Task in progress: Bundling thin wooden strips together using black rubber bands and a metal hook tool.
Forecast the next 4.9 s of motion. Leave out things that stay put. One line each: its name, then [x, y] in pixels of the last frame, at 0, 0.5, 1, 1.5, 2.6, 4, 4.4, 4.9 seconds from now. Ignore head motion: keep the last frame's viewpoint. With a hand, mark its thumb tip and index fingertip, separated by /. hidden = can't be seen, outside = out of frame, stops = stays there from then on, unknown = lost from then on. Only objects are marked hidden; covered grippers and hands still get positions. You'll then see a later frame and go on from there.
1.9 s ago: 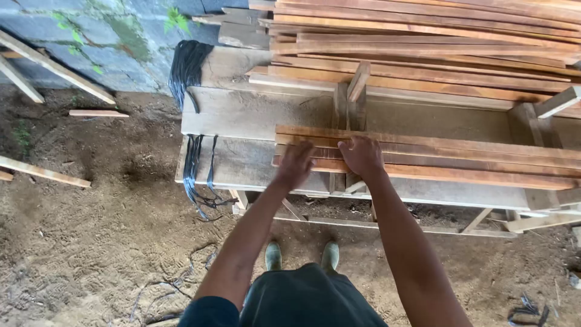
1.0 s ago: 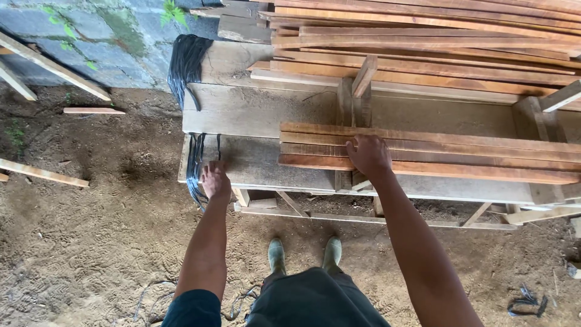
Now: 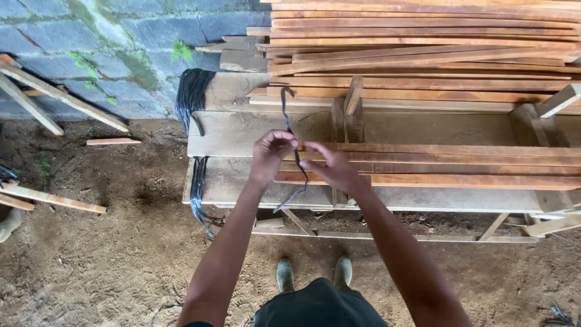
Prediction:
black rubber strip: [295, 150] [364, 138] [394, 142] [408, 148] [422, 134] [425, 128] [424, 140] [427, 143]
left hand: [298, 143]/[293, 137] [350, 140]/[355, 133] [349, 135]/[356, 136] [402, 152]/[403, 149] [395, 137]/[396, 138] [421, 193]/[424, 184] [401, 198]/[410, 185] [398, 192]/[396, 188]
right hand: [305, 162]/[305, 145] [356, 147]/[348, 154] [400, 149]/[397, 147] [401, 159]/[401, 134] [421, 146]/[416, 140] [407, 134]/[405, 133] [403, 140]/[401, 141] [412, 136]/[411, 140]

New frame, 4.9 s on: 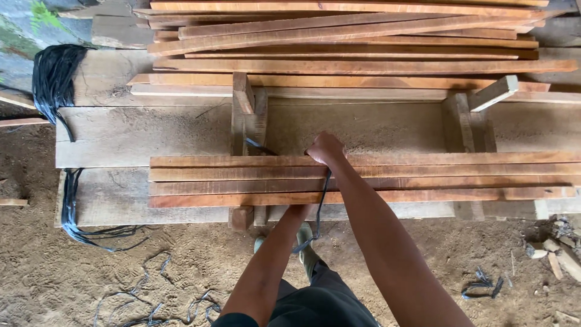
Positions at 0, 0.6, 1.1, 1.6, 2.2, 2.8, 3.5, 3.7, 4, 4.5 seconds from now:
black rubber strip: [325, 163] [327, 160] [321, 186] [323, 208] [309, 181] [290, 171] [284, 163] [283, 161] stops
left hand: [307, 206]/[306, 202] [297, 212]/[308, 196] [298, 240]/[309, 238] [297, 251]/[301, 243] [294, 200]/[302, 185] [291, 169]/[287, 169] [281, 151]/[282, 151] [281, 153]/[285, 163] [283, 155]/[289, 139] [292, 156]/[290, 155]
right hand: [314, 151]/[317, 152] [311, 147]/[313, 149] [320, 201]/[316, 199] [332, 243]/[320, 231] [304, 169]/[302, 175] [299, 141]/[291, 139] [300, 132]/[286, 135] [309, 131]/[294, 141] [297, 142]/[296, 137] [291, 148]/[291, 151]

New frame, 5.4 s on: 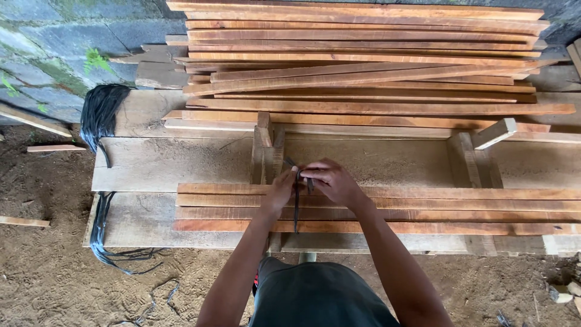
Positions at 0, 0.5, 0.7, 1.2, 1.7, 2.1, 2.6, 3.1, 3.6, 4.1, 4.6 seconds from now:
black rubber strip: [297, 186] [306, 180] [301, 180] [307, 178] [298, 180] stops
left hand: [296, 165]/[307, 171] [299, 171]/[306, 169] [301, 173]/[302, 169] [294, 168]/[297, 170] [296, 170]/[299, 171] [289, 171]/[289, 180] [295, 169]/[293, 176] [292, 175]/[292, 179] stops
right hand: [312, 180]/[302, 175] [314, 162]/[313, 161] [308, 165]/[306, 163] [316, 155]/[315, 159] [303, 169]/[304, 164] [307, 155]/[310, 156] [302, 169]/[305, 166] [305, 160]/[307, 162] [301, 170]/[304, 172] [303, 160]/[304, 163] [302, 172]/[304, 173]

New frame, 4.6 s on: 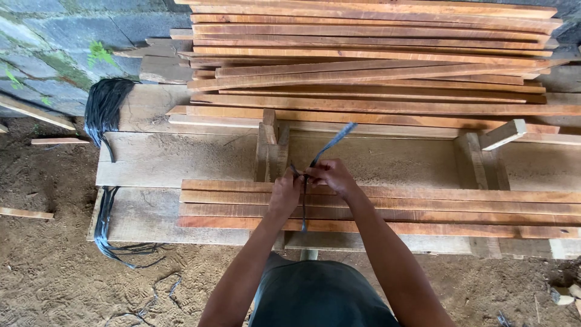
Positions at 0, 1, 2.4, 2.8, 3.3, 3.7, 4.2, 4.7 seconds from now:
black rubber strip: [304, 181] [305, 181] [301, 192] [297, 182] [303, 191] [298, 181] [298, 194] [294, 186]
left hand: [302, 175]/[299, 177] [295, 178]/[289, 171] [287, 183]/[293, 193] [283, 187]/[294, 195] [290, 193]/[299, 202] [290, 185]/[301, 188] [286, 199]/[299, 204] [287, 190]/[299, 198]
right hand: [309, 171]/[310, 172] [306, 158]/[310, 162] [306, 144]/[314, 153] [297, 148]/[301, 154] [292, 150]/[306, 157] [298, 147]/[298, 159] [298, 152]/[296, 162] [294, 153]/[295, 166]

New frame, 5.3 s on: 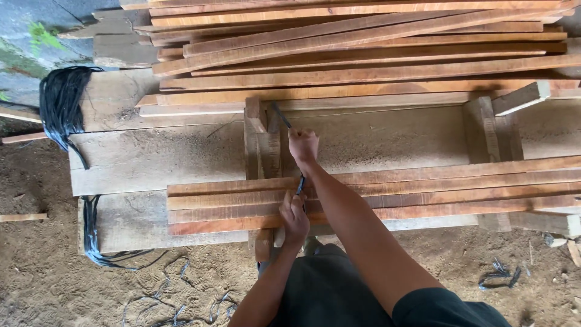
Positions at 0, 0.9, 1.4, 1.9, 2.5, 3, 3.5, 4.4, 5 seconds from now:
black rubber strip: [301, 183] [297, 180] [305, 181] [295, 169] [302, 180] [303, 181] [303, 185] stops
left hand: [292, 196]/[299, 188] [289, 192]/[298, 187] [297, 190]/[306, 193] [289, 181]/[304, 185] [292, 187]/[301, 197] [296, 190]/[303, 199] [283, 158]/[287, 172] [289, 146]/[297, 155] [305, 167]/[300, 165]
right hand: [294, 133]/[294, 147] [296, 134]/[297, 147] [293, 133]/[296, 146] [297, 130]/[295, 143] [295, 132]/[293, 145] [298, 136]/[299, 148] [325, 154]/[324, 164] [308, 199]/[303, 181] [308, 199]/[304, 178]

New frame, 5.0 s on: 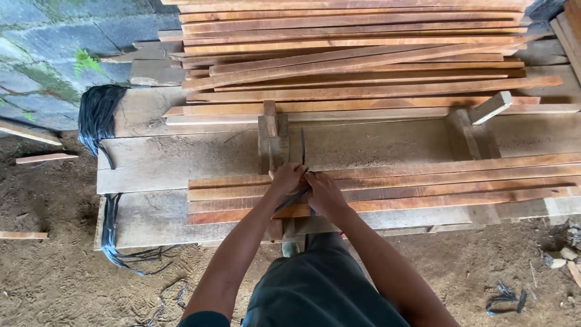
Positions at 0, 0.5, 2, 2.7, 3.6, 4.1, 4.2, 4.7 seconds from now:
right hand: [309, 192]/[305, 174] [312, 190]/[305, 171] [312, 169]/[319, 151] [313, 175]/[304, 164] [312, 175]/[307, 166] [309, 171]/[307, 169] [308, 172]/[306, 170] [306, 172]/[316, 173]

